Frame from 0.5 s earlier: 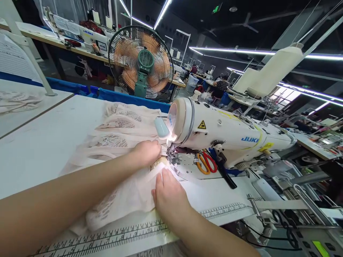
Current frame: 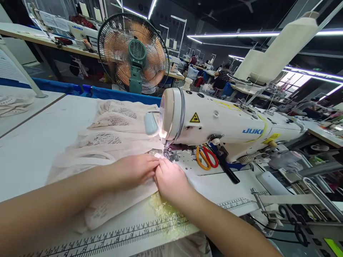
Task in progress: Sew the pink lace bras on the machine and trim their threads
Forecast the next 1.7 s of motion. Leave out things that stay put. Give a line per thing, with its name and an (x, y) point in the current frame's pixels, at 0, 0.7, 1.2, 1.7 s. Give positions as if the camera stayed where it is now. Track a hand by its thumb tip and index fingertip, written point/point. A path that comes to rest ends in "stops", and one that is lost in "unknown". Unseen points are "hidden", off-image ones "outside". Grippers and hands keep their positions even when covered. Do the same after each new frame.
pink lace bra: (117, 198) (115, 198) (119, 194) (120, 183)
left hand: (152, 169)/(158, 166) (154, 172)/(160, 162) (156, 171)/(162, 162) (158, 166)/(161, 165)
right hand: (155, 174)/(155, 168) (164, 195)/(161, 182) (164, 195)/(162, 181) (160, 193)/(161, 173)

